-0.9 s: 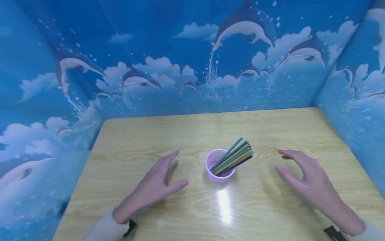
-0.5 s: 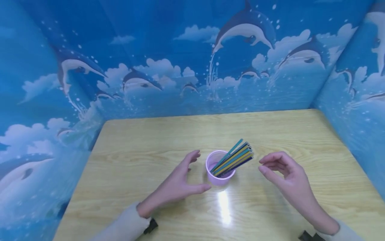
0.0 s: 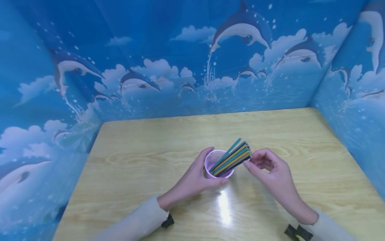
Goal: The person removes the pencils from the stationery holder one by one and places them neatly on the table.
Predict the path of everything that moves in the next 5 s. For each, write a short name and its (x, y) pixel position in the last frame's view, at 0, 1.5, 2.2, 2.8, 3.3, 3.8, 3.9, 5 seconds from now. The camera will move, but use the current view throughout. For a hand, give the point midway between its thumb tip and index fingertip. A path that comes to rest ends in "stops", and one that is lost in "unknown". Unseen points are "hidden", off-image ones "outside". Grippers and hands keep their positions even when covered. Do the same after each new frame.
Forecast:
dark blue pencil: (235, 166) (242, 161) (266, 154) (268, 156) (262, 164) (260, 166) stops
right hand: (249, 162) (259, 154) (283, 142) (273, 135) (259, 141) (254, 144) stops

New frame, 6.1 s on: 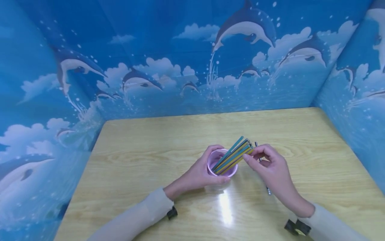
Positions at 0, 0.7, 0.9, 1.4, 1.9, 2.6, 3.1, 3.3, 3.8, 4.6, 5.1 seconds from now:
yellow pencil: (236, 161) (245, 158) (250, 157) (263, 151) (273, 151) (279, 157) (278, 164) (276, 166) (274, 167) stops
right hand: (247, 156) (258, 152) (265, 150) (280, 142) (290, 136) (282, 133) (274, 139) (269, 142) (265, 146) (266, 144) (269, 143)

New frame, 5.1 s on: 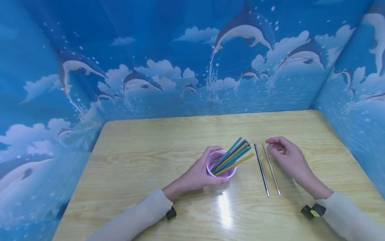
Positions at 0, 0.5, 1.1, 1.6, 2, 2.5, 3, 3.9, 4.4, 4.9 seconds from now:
yellow pencil: (235, 165) (235, 165) (235, 165) (244, 165) (262, 157) (284, 158) (288, 163) (283, 170) stops
right hand: (268, 144) (256, 158) (245, 160) (256, 158) (280, 149) (295, 139) (287, 138) (273, 146) (272, 146) (275, 144)

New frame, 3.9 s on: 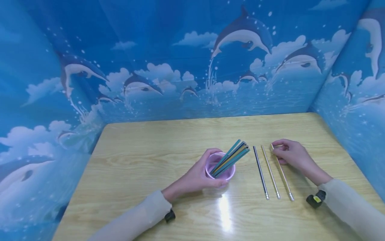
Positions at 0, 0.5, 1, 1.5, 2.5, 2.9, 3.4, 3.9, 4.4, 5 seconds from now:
teal pencil: hidden hidden hidden hidden (231, 168) (233, 168) (238, 167) (256, 161) (275, 167) hidden
right hand: (272, 148) (271, 148) (274, 146) (273, 146) (245, 157) (246, 157) (263, 151) (285, 146) (297, 143) (292, 139)

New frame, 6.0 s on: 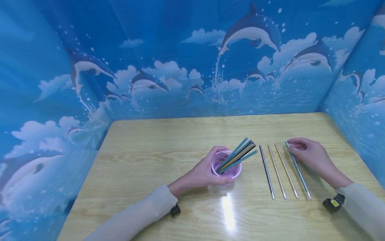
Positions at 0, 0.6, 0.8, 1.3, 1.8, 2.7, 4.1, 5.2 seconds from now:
teal pencil: (239, 162) (239, 162) (239, 162) (239, 162) (239, 162) (239, 162) (250, 160) (283, 160)
right hand: (289, 145) (285, 147) (285, 147) (287, 146) (287, 145) (257, 155) (264, 153) (302, 146)

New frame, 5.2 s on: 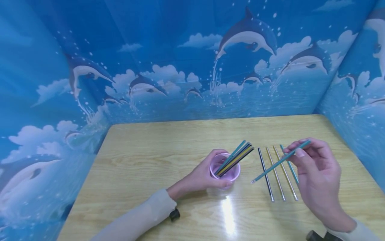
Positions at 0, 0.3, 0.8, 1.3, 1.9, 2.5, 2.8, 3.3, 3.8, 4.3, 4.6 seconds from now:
teal pencil: (281, 161) (286, 167) (299, 172) (308, 170) (304, 170) (301, 170) (301, 170) (300, 170) (300, 170) (300, 170) hidden
right hand: (299, 147) (296, 147) (300, 143) (303, 142) (296, 145) (291, 148) (291, 148) (293, 147) (298, 146) (289, 148) (274, 151)

